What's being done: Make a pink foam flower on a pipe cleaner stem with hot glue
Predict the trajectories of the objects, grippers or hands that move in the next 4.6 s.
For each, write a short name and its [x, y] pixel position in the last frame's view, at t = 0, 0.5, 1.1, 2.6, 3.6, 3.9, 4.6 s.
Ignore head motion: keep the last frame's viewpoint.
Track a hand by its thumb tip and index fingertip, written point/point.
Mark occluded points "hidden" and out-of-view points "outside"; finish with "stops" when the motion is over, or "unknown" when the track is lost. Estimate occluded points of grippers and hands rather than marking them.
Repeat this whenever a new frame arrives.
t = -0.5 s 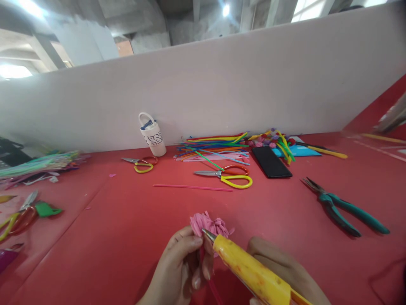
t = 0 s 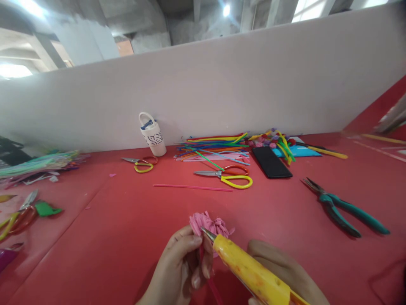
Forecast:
yellow hot glue gun: hidden [259, 261] [253, 227] [265, 226] stops
pink foam flower on pipe cleaner stem: [200, 227] [187, 215] [194, 211] [223, 240] [225, 242] [225, 242] [222, 249]
left hand: [202, 235]/[208, 247] [192, 223]/[197, 233] [198, 223]/[201, 225] [225, 260]/[226, 276] [229, 258]/[233, 274] [230, 259]/[233, 278] [222, 261]/[225, 282]

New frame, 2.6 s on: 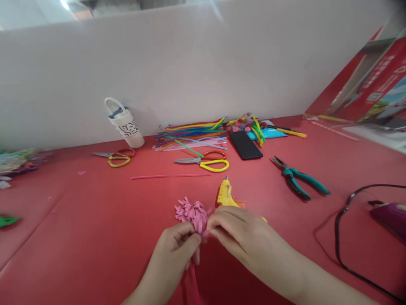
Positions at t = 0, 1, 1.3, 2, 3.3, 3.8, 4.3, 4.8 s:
pink foam flower on pipe cleaner stem: [199, 221] [199, 222] [198, 223] [196, 229] stops
left hand: [200, 238]/[200, 252] [203, 236]/[206, 249] [203, 236]/[207, 252] [196, 240]/[198, 257] [203, 240]/[208, 252] [204, 240]/[211, 249] stops
right hand: [214, 227]/[211, 236] [211, 230]/[202, 222] [213, 231]/[203, 225] [225, 243]/[217, 245] [215, 238]/[203, 228] [213, 237]/[201, 228] [213, 236]/[202, 227] [215, 238]/[205, 228]

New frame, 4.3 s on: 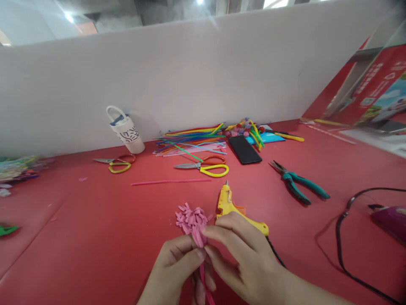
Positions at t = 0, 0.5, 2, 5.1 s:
pink foam flower on pipe cleaner stem: [199, 236] [199, 237] [203, 266] [172, 218]
left hand: [207, 247]/[213, 260] [206, 247]/[213, 258] [194, 267]/[206, 263] [177, 228]/[180, 240]
right hand: [214, 244]/[203, 235] [216, 246]/[206, 235] [225, 267]/[219, 275] unknown

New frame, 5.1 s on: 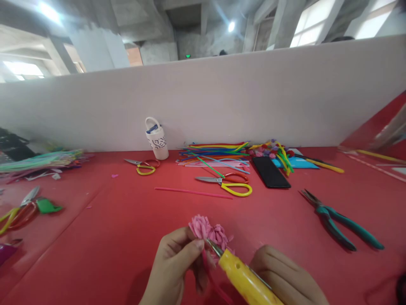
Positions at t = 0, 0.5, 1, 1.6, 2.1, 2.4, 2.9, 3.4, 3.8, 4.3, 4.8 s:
yellow hot glue gun: hidden hidden [244, 277] [243, 275] [252, 232] [260, 234] stops
pink foam flower on pipe cleaner stem: [200, 229] [201, 229] [201, 228] [200, 226] [199, 224] [204, 228] [213, 237] [220, 244] [222, 246] [224, 248] [224, 248]
pink foam petal: hidden hidden hidden hidden hidden hidden [235, 245] [229, 259] [229, 258] [231, 256] hidden
left hand: [206, 241]/[207, 254] [208, 241]/[208, 254] [209, 241]/[209, 254] [204, 237]/[205, 249] [200, 233]/[202, 247] [204, 236]/[208, 249] [214, 247]/[219, 262] [224, 259]/[224, 273] [225, 262]/[228, 276] [228, 265]/[231, 278] [228, 262]/[232, 277]

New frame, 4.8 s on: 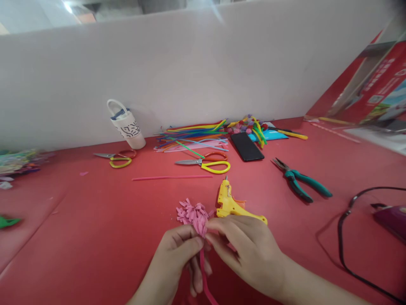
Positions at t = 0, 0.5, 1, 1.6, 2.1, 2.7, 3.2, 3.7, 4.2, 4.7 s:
pink foam flower on pipe cleaner stem: [200, 225] [200, 225] [200, 224] [201, 248] [200, 246] [204, 235] [203, 231] [203, 231] [204, 233] [200, 226]
left hand: [205, 236]/[209, 248] [208, 238]/[208, 251] [206, 237]/[206, 249] [197, 249]/[208, 267] [196, 251]/[208, 272] [210, 248]/[215, 262] [212, 243]/[218, 254] [215, 242]/[219, 256] [215, 244]/[220, 256] [208, 237]/[209, 249]
right hand: [214, 233]/[207, 233] [214, 234]/[208, 236] [223, 236]/[215, 237] [229, 255]/[221, 267] [229, 256]/[224, 269] [226, 249]/[220, 254] [217, 242]/[209, 240] [218, 241]/[210, 239] [220, 240]/[213, 246] [230, 220]/[224, 223]

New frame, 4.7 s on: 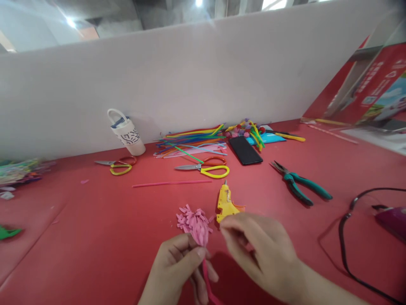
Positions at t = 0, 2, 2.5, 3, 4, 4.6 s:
yellow hot glue gun: [229, 208] hidden [221, 252] [219, 251] [225, 207] [225, 207]
pink foam flower on pipe cleaner stem: [200, 233] [176, 212] [175, 212] [175, 211] [182, 214] [199, 225]
left hand: [208, 245]/[209, 257] [183, 225]/[179, 232] [182, 225]/[177, 233] [183, 224]/[181, 233] [187, 224]/[182, 234] [201, 239]/[197, 244]

